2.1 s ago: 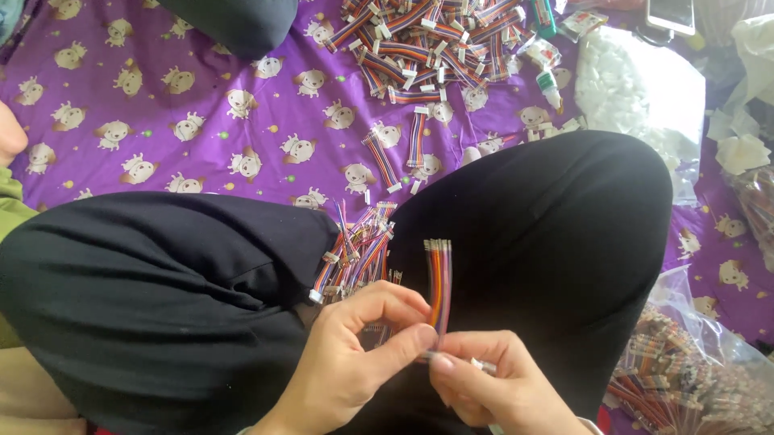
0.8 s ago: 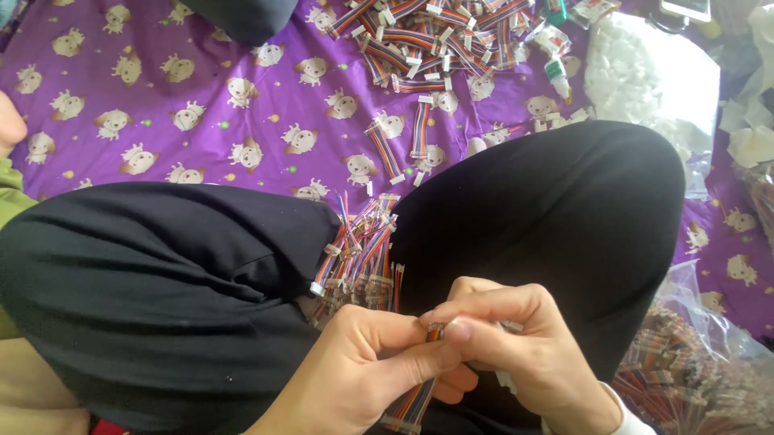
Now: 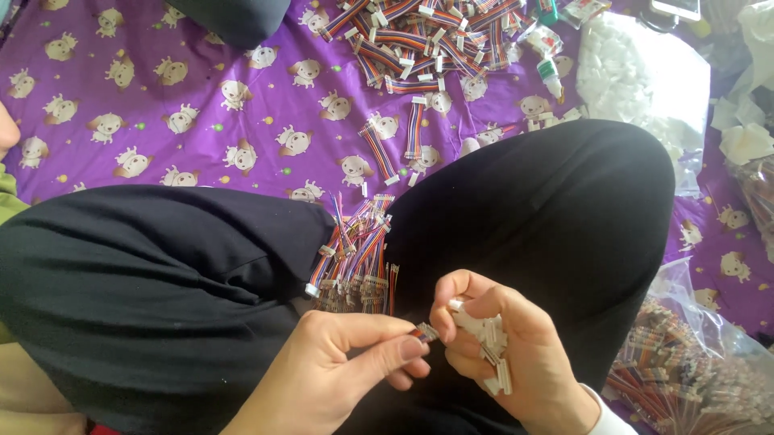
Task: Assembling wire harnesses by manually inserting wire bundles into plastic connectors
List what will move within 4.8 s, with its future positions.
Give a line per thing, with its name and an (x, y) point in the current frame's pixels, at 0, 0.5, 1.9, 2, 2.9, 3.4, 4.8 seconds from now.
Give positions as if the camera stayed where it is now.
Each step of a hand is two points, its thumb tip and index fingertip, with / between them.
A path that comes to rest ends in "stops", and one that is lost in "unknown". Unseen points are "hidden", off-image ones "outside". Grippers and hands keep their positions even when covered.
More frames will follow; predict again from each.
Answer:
multicolored ribbon wire bundle: (414, 338) (415, 341) (408, 357) (408, 357) (406, 353) (405, 356) (404, 344)
handful of white plastic connectors: (489, 344) (478, 369) (486, 341) (485, 340) (482, 339) (479, 340) (481, 335)
white plastic connector: (456, 306) (422, 324) (429, 348) (429, 347) (426, 350) (423, 352) (426, 336)
left hand: (413, 348)/(429, 350) (415, 355)/(427, 364) (403, 370)/(394, 392) (403, 372)/(397, 393) (400, 363)/(390, 383) (400, 372)/(389, 389) (393, 340)/(396, 370)
right hand: (475, 304)/(448, 298) (435, 321)/(414, 321) (442, 354)/(426, 343) (442, 354)/(426, 343) (441, 355)/(428, 345) (434, 356)/(425, 350) (438, 341)/(425, 334)

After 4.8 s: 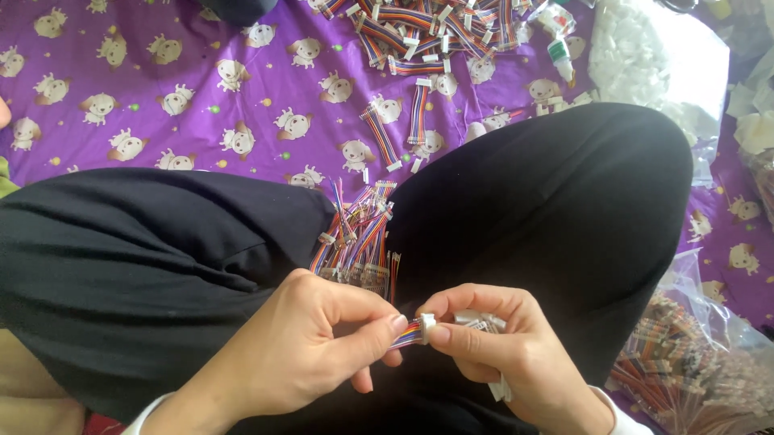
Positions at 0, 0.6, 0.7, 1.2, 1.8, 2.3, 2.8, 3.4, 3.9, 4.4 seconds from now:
multicolored ribbon wire bundle: (405, 336) (411, 337) (413, 337) (403, 348) (420, 340) (415, 335) (408, 330) (408, 308) (405, 131) (441, 123)
multicolored ribbon wire bundle: (393, 278) (393, 278) (393, 278) (393, 278) (393, 278) (393, 278) (393, 278) (393, 278) (393, 278) (426, 289)
handful of white plastic connectors: (485, 326) (483, 326) (486, 326) (488, 328) (491, 325) (483, 328) (471, 333) (475, 320) (498, 345) (477, 352)
white plastic connector: (427, 327) (426, 327) (429, 328) (431, 337) (433, 332) (429, 330) (423, 328) (429, 303) hidden hidden
left hand: (394, 332)/(396, 363) (403, 335)/(401, 351) (405, 330)/(398, 352) (395, 332)/(398, 369) (404, 335)/(395, 347) (401, 349)/(386, 386) (398, 336)/(379, 364) (409, 317)/(404, 323) (415, 261)/(395, 249) (407, 347)/(406, 303)
right hand: (440, 332)/(426, 325) (436, 335)/(425, 326) (440, 334)/(429, 326) (445, 339)/(433, 334) (443, 335)/(431, 330) (437, 339)/(429, 332) (425, 338)/(417, 331) (433, 312)/(423, 301) (463, 293)/(450, 289) (431, 334)/(429, 368)

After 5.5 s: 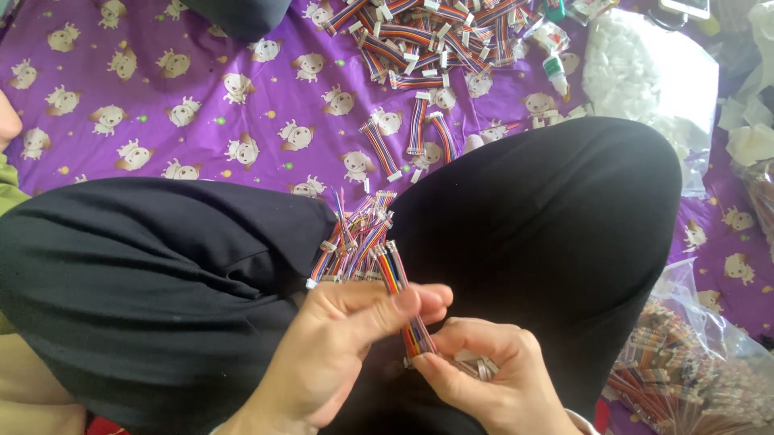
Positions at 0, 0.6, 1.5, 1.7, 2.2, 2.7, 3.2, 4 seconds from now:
multicolored ribbon wire bundle: (405, 302) (422, 351) (430, 377) (439, 325) (432, 329) (446, 346) (466, 357) (424, 349)
handful of white plastic connectors: (476, 365) (511, 347) (509, 356) (502, 356) (482, 344) (465, 358) (467, 336) (483, 337)
white plastic connector: hidden hidden hidden hidden hidden hidden (438, 285) (435, 343)
left hand: (411, 299)/(438, 301) (447, 343)/(456, 361) (455, 361)/(472, 363) (448, 346)/(455, 357) (420, 342)/(437, 352) (435, 357)/(454, 368) (453, 380)/(467, 368) (410, 369)/(408, 385)
right hand: (424, 370)/(421, 373) (455, 306)/(437, 321) (455, 320)/(427, 327) (452, 306)/(430, 327) (461, 300)/(424, 278) (456, 287)/(410, 273) (453, 292)/(423, 268) (450, 355)/(430, 338)

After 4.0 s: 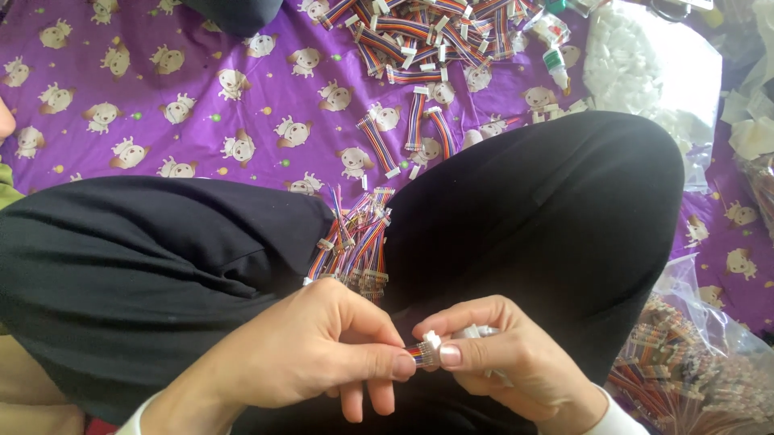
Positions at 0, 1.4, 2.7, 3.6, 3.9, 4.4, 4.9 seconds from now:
multicolored ribbon wire bundle: (415, 354) (411, 344) (409, 338) (407, 334) (408, 335) (408, 349) (423, 308)
handful of white plastic connectors: (480, 336) (486, 329) (483, 335) (474, 339) (475, 339) (472, 346) (490, 320)
white plastic connector: (432, 342) (428, 337) (426, 336) (419, 333) (420, 333) (420, 347) (436, 303)
left hand: (405, 370)/(403, 386) (402, 358)/(394, 381) (391, 352)/(382, 380) (395, 345)/(386, 374) (399, 347)/(390, 372) (399, 351)/(372, 368) (420, 314)/(423, 305)
right hand: (447, 354)/(426, 337) (445, 341)/(430, 335) (437, 341)/(426, 335) (425, 341)/(415, 333) (428, 341)/(418, 335) (423, 355)/(418, 349) (449, 309)/(436, 296)

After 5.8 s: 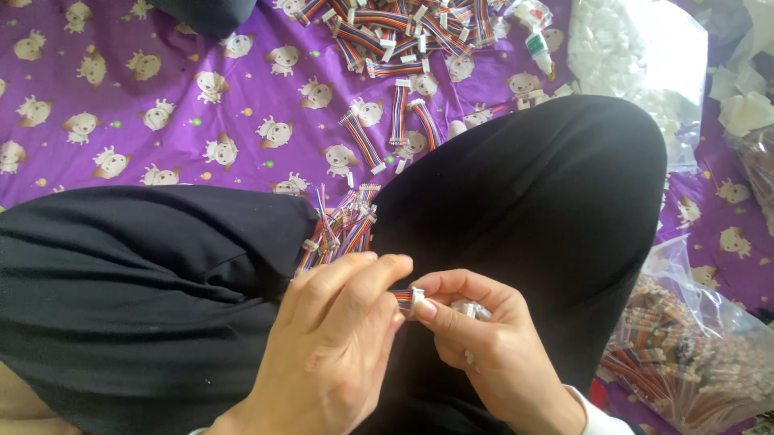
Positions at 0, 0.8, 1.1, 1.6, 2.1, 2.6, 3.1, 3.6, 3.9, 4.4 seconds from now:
multicolored ribbon wire bundle: (400, 301) (403, 138) (404, 82) stops
multicolored ribbon wire bundle: hidden hidden hidden (392, 268) (408, 278) (417, 273) (392, 305) (410, 287) (402, 276) (394, 323)
multicolored ribbon wire bundle: hidden hidden hidden (369, 237) (372, 244) (354, 253) (378, 240) (324, 254) (314, 261) (314, 261)
handful of white plastic connectors: (470, 314) (482, 320) (475, 317) (436, 343) (461, 332) (485, 328) (447, 347) (475, 343) (474, 342) (467, 367)
left hand: (399, 309)/(404, 278) (387, 193)/(380, 177) (372, 273)/(353, 281) (364, 261)/(374, 268) (350, 270)/(342, 306) (363, 272)/(365, 236) (368, 270)/(387, 249) (333, 259)/(331, 234) (421, 329)/(448, 306) (385, 286)/(419, 277)
right hand: (431, 307)/(419, 293) (472, 264)/(441, 277) (442, 278)/(416, 282) (401, 295)/(392, 312) (418, 309)/(406, 332) (445, 318)/(429, 322) (403, 346)/(399, 364) (431, 340)/(417, 342) (429, 344)/(420, 351) (421, 377)/(405, 375)

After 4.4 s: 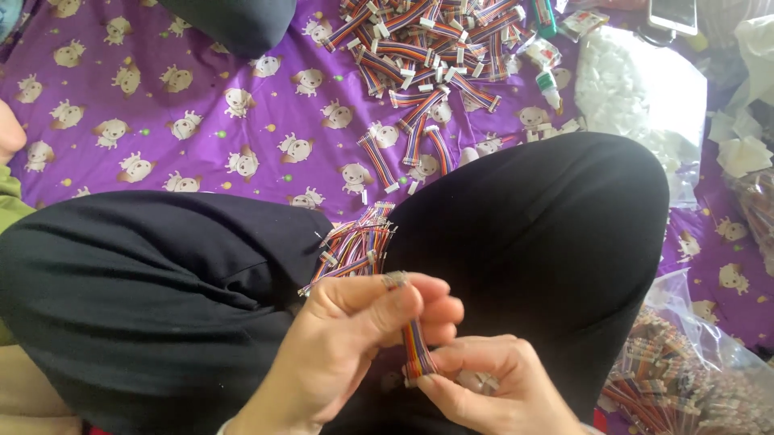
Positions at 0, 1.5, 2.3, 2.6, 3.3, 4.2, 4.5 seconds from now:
multicolored ribbon wire bundle: (411, 335) (428, 356) (423, 356) (419, 365) (414, 355) (412, 344) (406, 351)
handful of white plastic connectors: (478, 382) (470, 353) (481, 346) (487, 342) stops
left hand: (409, 298)/(439, 292) (428, 368)/(447, 369) (415, 371)/(432, 373) (410, 381)/(411, 403) (408, 371)/(404, 391) (419, 366)/(395, 382) (403, 338)/(391, 383)
right hand: (433, 390)/(416, 387) (443, 306)/(417, 277) (441, 362)/(427, 352) (450, 360)/(434, 351) (446, 353)/(432, 349) (436, 346)/(428, 341) (441, 344)/(426, 338)

